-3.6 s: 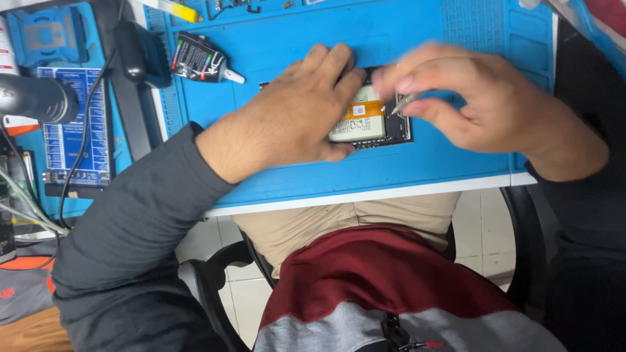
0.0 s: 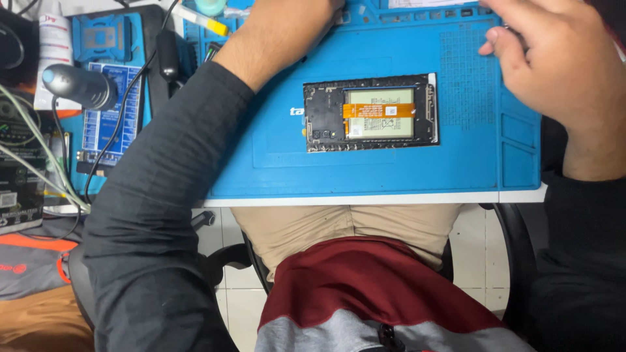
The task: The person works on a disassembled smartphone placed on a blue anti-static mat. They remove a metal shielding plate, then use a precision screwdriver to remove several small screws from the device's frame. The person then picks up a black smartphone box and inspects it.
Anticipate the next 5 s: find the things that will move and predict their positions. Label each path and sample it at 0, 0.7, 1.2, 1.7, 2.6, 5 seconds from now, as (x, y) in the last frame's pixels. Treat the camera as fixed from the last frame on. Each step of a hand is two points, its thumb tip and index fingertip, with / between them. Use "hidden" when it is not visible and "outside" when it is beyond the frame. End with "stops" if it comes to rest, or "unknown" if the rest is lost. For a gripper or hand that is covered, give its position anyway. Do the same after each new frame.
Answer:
silver precision screwdriver with red cap: hidden (488, 6) (492, 10) (460, 5) (459, 8) (365, 81)
right hand: (500, 30)/outside (480, 40)/(464, 10) (479, 43)/(464, 11) (442, 33)/outside (434, 17)/outside (362, 87)/(365, 50)

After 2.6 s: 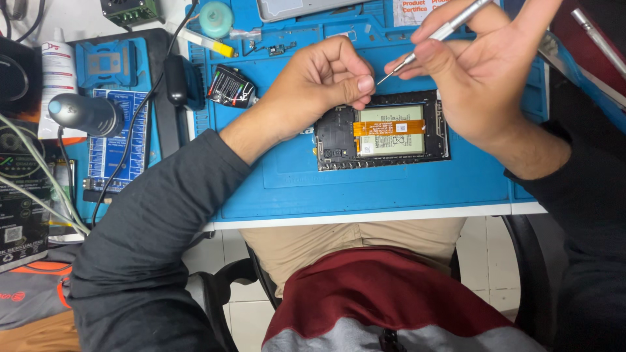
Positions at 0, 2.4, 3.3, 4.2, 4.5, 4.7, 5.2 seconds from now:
silver precision screwdriver with red cap: (450, 27) (358, 104) (360, 92) (353, 104) (393, 44) (402, 32) (412, 30)
left hand: (368, 85)/(359, 79) (337, 52)/(327, 55) (321, 107)/(319, 101) (333, 103)/(330, 98) (339, 86)/(320, 95) (346, 73)/(343, 79) (346, 80)/(342, 77)
right hand: (425, 38)/outside (356, 108)/(357, 75) (346, 118)/(345, 81) (348, 111)/(336, 89) (377, 63)/(401, 18) (409, 22)/outside (409, 30)/outside

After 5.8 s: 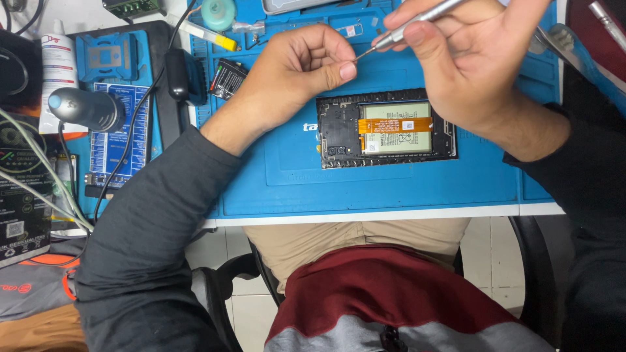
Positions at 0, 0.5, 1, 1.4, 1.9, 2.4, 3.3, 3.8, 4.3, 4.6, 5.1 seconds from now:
silver precision screwdriver with red cap: (416, 22) (417, 21) (395, 39) (378, 51) (366, 80) (371, 77) (368, 74) (374, 34) outside (399, 4) (402, 3)
left hand: (351, 72)/(349, 65) (353, 75)/(350, 66) (360, 89)/(359, 83) (347, 97)/(361, 98) (349, 101)/(358, 95) (347, 101)/(349, 94) (340, 160)/(348, 86) (340, 161)/(355, 90) (346, 87)/(339, 57) (347, 56)/(344, 46) (341, 53)/(337, 25)
right hand: (411, 24)/outside (411, 27)/outside (393, 48)/(396, 38) (373, 65)/(381, 18) (370, 74)/(354, 64) (350, 98)/(350, 60) (357, 85)/(351, 64) unknown

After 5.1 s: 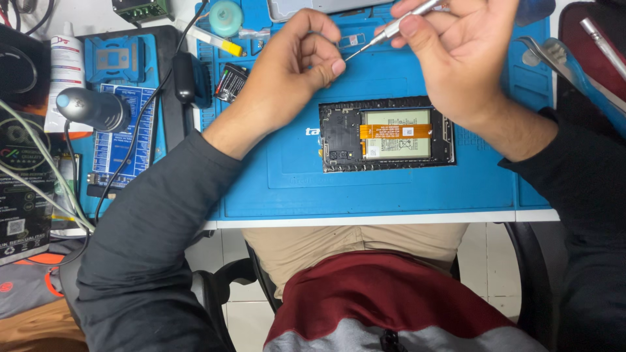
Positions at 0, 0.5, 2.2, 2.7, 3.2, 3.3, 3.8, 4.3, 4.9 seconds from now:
silver precision screwdriver with red cap: (403, 22) (404, 22) (369, 139) hidden hidden hidden hidden hidden (388, 118)
right hand: (412, 23)/outside (411, 23)/outside (360, 150)/(361, 120) (376, 171)/(360, 166) (358, 179)/(357, 162) (363, 170)/(360, 157) (354, 168)/(345, 144) (364, 168)/(356, 154) (384, 122)/(377, 110)

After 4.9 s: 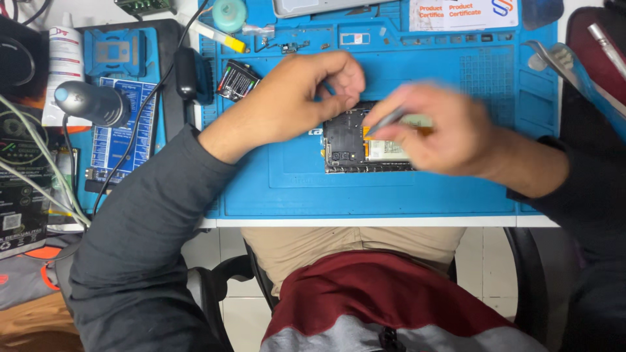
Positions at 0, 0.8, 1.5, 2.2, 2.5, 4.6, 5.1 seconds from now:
silver precision screwdriver with red cap: (389, 119) (459, 55) (461, 46) (397, 68) (352, 82) (324, 88) (330, 97)
left hand: (346, 106)/(355, 93) (363, 101)/(367, 74) (362, 89)/(361, 67) (345, 47)/(354, 32) (305, 20)/(321, 28) unknown
right hand: (385, 123)/(379, 111) (427, 69)/(526, 2) (425, 60)/outside (381, 81)/(422, 22) (349, 87)/(360, 46) (313, 107)/(308, 73) (325, 99)/(313, 78)

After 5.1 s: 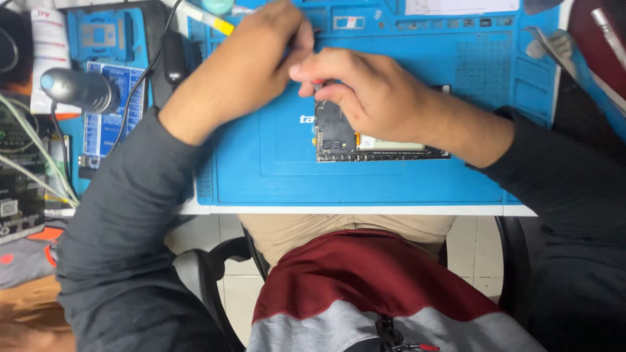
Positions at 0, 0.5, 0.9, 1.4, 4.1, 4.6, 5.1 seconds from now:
silver precision screwdriver with red cap: (319, 86) (384, 11) (404, 39) (397, 39) hidden hidden hidden
left hand: (304, 58)/(303, 42) (321, 77)/(323, 71) (341, 83)/(348, 73) (342, 83)/(348, 71) (260, 25)/(252, 38) (301, 151)/(297, 145) (295, 148)/(297, 139)
right hand: (315, 88)/(301, 66) (355, 48)/outside (386, 62)/outside (382, 59)/outside (314, 145)/(304, 138) (307, 149)/(298, 117) (309, 160)/(283, 149)

